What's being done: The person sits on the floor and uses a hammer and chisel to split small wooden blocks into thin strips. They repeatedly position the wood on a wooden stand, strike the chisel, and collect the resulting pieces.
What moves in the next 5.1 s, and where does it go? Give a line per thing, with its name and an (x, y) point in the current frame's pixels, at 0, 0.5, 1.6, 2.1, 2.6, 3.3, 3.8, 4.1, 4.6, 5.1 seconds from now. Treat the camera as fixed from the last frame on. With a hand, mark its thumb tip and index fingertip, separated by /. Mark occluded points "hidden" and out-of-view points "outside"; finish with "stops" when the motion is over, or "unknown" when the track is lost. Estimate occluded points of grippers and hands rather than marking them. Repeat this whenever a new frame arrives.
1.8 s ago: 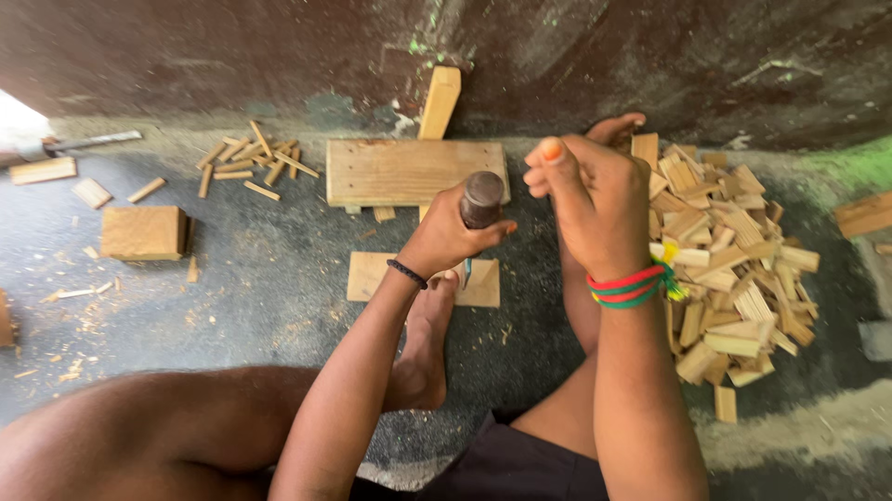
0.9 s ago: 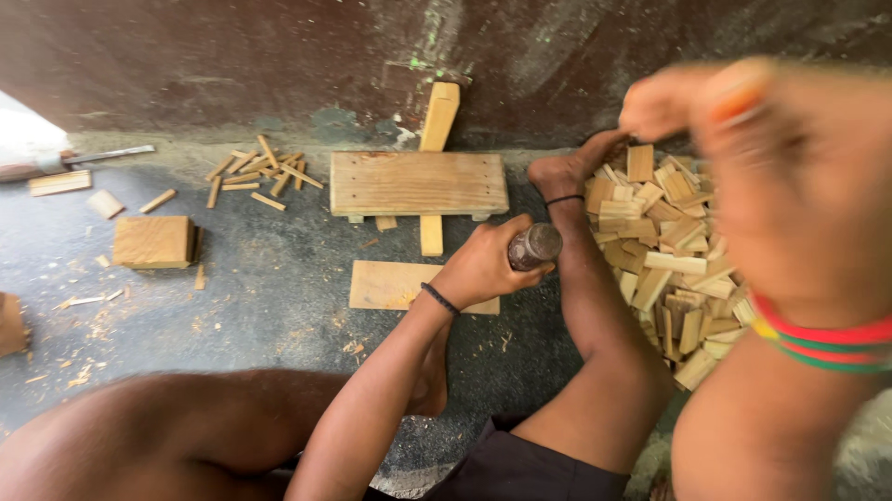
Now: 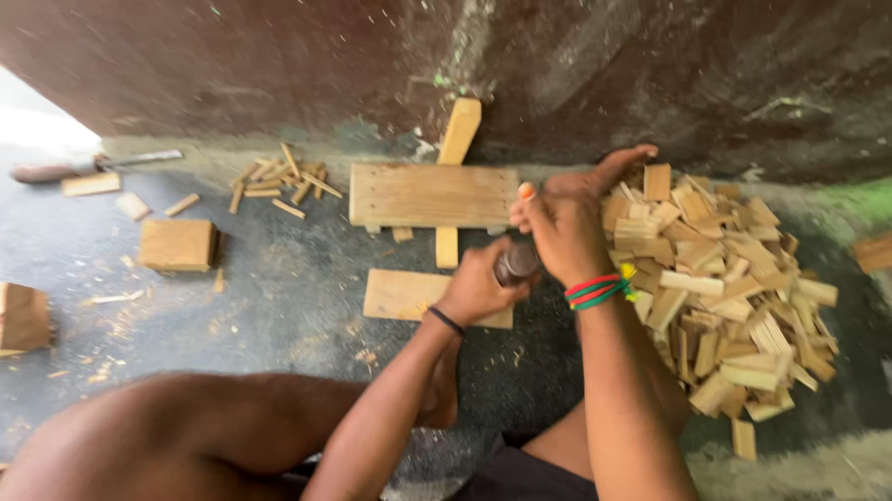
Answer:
chisel with thick dark wooden handle: (514, 264) (531, 273) (502, 271) (540, 281) (559, 294) (544, 279) (519, 277) (495, 258) (494, 273) (498, 270)
left hand: (537, 284)/(524, 258) (550, 284)/(536, 253) (523, 288)/(508, 255) (558, 301)/(548, 271) (563, 319)/(563, 284) (556, 303)/(539, 277) (534, 294)/(524, 273) (523, 272)/(502, 252) (520, 289)/(501, 259) (514, 290)/(502, 257)
right hand: (528, 190)/(521, 212) (491, 294)/(496, 271) (474, 307)/(478, 301) (554, 289)/(547, 271) (576, 270)/(570, 267) (481, 190)/(544, 201) (555, 218)/(543, 218) (499, 284)/(499, 303) (482, 295)/(482, 288) (476, 307)/(479, 299)

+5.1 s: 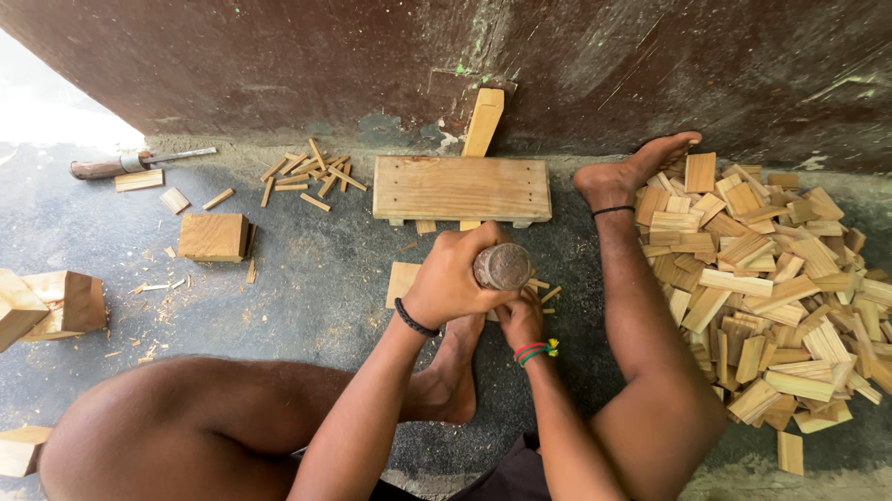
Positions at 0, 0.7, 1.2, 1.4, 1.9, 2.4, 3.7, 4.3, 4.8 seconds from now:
chisel with thick dark wooden handle: (500, 269) (533, 285) (550, 281) (553, 282) (563, 285) (564, 277) (567, 302) (552, 315) (521, 281)
left hand: (517, 290)/(505, 255) (556, 307)/(541, 274) (567, 303)/(551, 274) (566, 308)/(561, 268) (573, 315)/(576, 274) (560, 307)/(558, 271) (572, 327)/(584, 283) (569, 334)/(579, 307) (559, 320)/(565, 288)
right hand: (494, 302)/(498, 294) (525, 290)/(530, 279) (591, 283)/(586, 280) (596, 284)/(593, 279) (776, 175)/(744, 182) (490, 207)/(523, 208) (560, 239)/(542, 205) (505, 223)/(519, 243) (506, 235)/(518, 260)

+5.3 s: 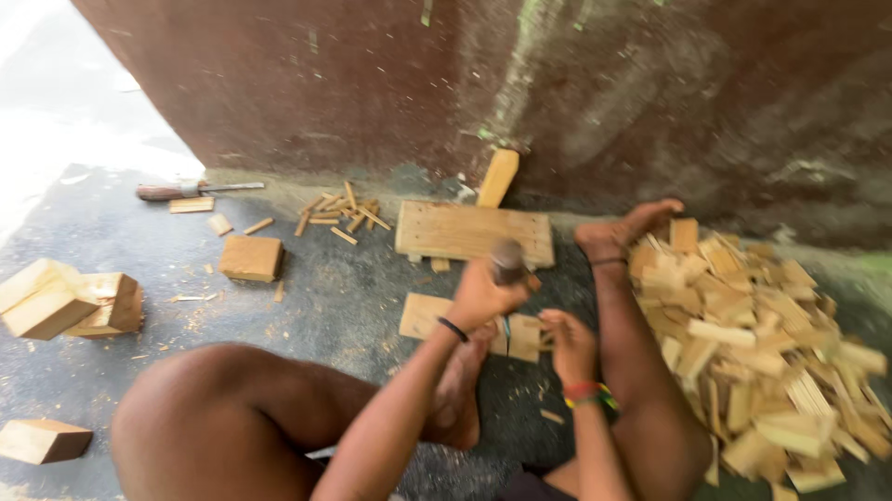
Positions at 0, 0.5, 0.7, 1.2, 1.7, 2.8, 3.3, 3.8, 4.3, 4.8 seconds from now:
chisel with thick dark wooden handle: (506, 271) (535, 270) (508, 300) (477, 272) (438, 261) (371, 261) (359, 267) (388, 274) (381, 269) (347, 268)
thin wood strip: hidden hidden hidden (487, 357) (503, 340) (458, 297) hidden hidden hidden hidden
bunch of thin wood strips: (545, 340) (545, 340) (545, 340) (545, 340) (545, 340) (545, 340) (545, 340) (541, 335) (539, 345) (451, 226)
left hand: (528, 293)/(530, 283) (568, 293)/(544, 269) (534, 317)/(512, 293) (512, 300)/(493, 285) (459, 270)/(438, 264) (408, 263)/(386, 261) (396, 267)/(376, 266) (425, 281)/(407, 276) (416, 273)/(395, 272) (384, 267)/(365, 267)
right hand: (554, 319)/(543, 318) (487, 352)/(490, 330) (478, 359)/(487, 329) (661, 187)/(641, 185) (595, 201)/(578, 206) (461, 301)/(469, 310) (539, 286)/(537, 283) (544, 360)/(539, 315) (544, 361)/(544, 342) (452, 245)/(465, 214)

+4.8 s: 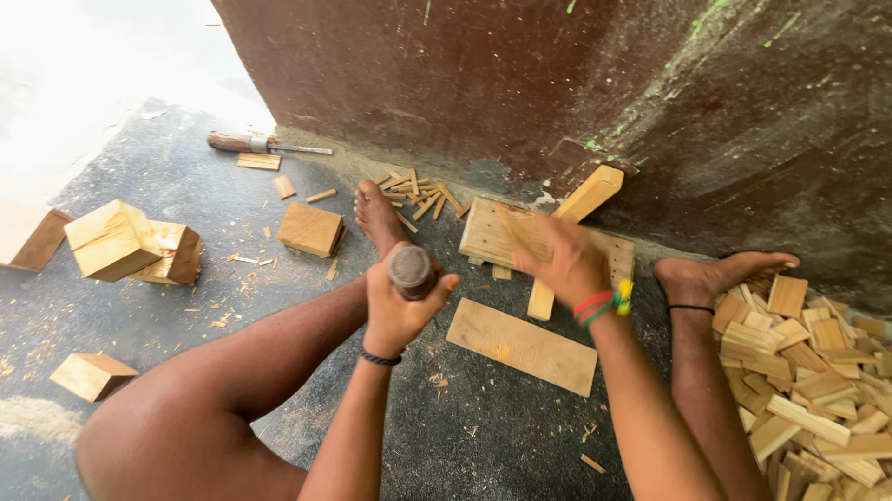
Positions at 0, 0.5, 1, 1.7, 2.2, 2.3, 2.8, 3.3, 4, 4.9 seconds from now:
chisel with thick dark wooden handle: (413, 273) (419, 276) (430, 294) (420, 297) (396, 294) (408, 296) (480, 355) (630, 385) (595, 373) (635, 357)
bunch of thin wood strips: (520, 237) (415, 178) stops
small flat wood piece: hidden hidden hidden hidden (741, 380) (762, 375) (726, 360) (574, 356) hidden hidden
left hand: (453, 280)/(432, 275) (460, 287)/(444, 280) (465, 307)/(452, 295) (451, 309)/(439, 297) (432, 301)/(420, 289) (443, 305)/(431, 293) (539, 368)/(515, 344) (669, 421)/(650, 382) (617, 397)/(600, 361) (651, 381)/(645, 350)
right hand: (519, 259)/(540, 227) (676, 358)/(677, 355) (808, 422)/(808, 419) (731, 407)/(742, 418) (746, 389)/(754, 379) (765, 392)/(771, 388) (753, 378)/(751, 357) (573, 362)/(572, 347) (537, 358)/(538, 358) (631, 376)/(631, 369)

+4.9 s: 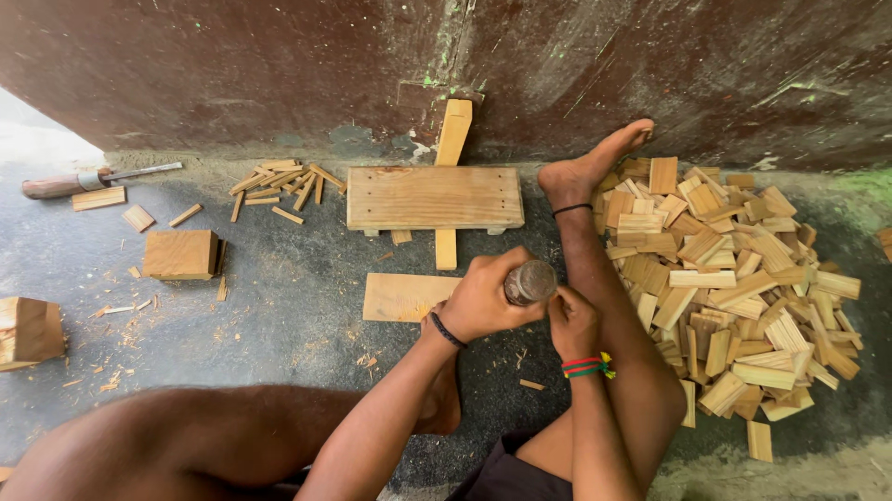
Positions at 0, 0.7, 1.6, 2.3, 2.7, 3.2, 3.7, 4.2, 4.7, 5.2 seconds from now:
chisel with thick dark wooden handle: (528, 284) (530, 289) (527, 230) (534, 262) (537, 280) (533, 284) (536, 224) (552, 281) (523, 260) (516, 277)
left hand: (547, 302)/(536, 275) (545, 312)/(537, 277) (545, 261)/(544, 226) (562, 330)/(565, 294) (558, 310)/(556, 259) (550, 305)/(553, 259) (550, 253)/(554, 217) (557, 307)/(553, 271) (542, 284)/(537, 249) (538, 303)/(530, 273)
right hand: (554, 297)/(553, 291) (567, 290)/(564, 281) (664, 246)/(650, 244) (490, 235)/(514, 253) (542, 260)/(534, 245) (524, 255)/(521, 244) (520, 235)/(537, 200) (543, 236)/(557, 206) (463, 181)/(496, 186) (577, 225)/(564, 230)

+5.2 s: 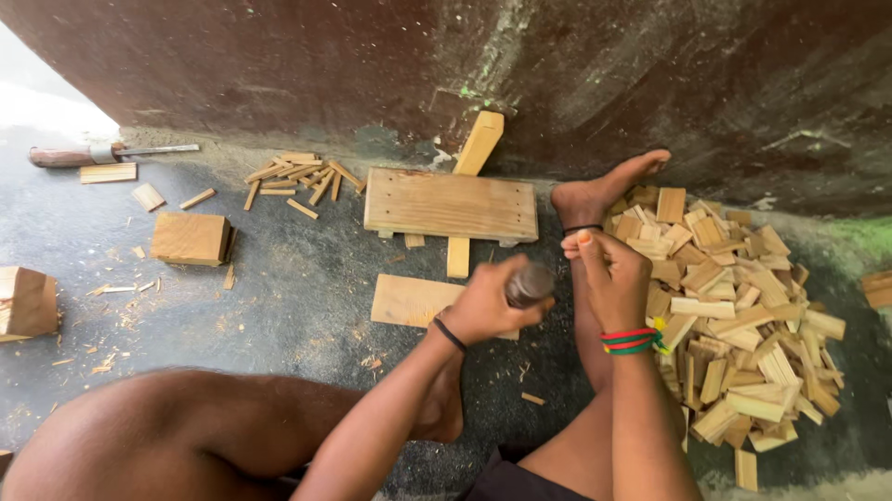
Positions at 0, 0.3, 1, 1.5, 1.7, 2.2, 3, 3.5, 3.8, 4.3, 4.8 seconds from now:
chisel with thick dark wooden handle: (527, 287) (511, 269) (505, 288) (537, 300) (552, 304) (563, 322) (549, 306) (537, 300) (530, 296) (540, 299) (537, 300)
left hand: (547, 312)/(539, 284) (539, 293)/(514, 267) (532, 307)/(514, 278) (553, 322)/(544, 286) (562, 325)/(555, 293) (561, 348)/(575, 319) (557, 329)/(557, 291) (533, 318)/(542, 276) (547, 316)/(543, 288) (558, 320)/(553, 281) (549, 321)/(549, 286)
right hand: (583, 241)/(569, 245) (498, 314)/(504, 318) (468, 314)/(474, 296) (513, 302)/(522, 291) (522, 308)/(533, 296) (544, 302)/(546, 298) (726, 223)/(704, 218) (452, 257)/(486, 270) (502, 259)/(509, 255) (531, 251)/(538, 247) (522, 254)/(538, 242)

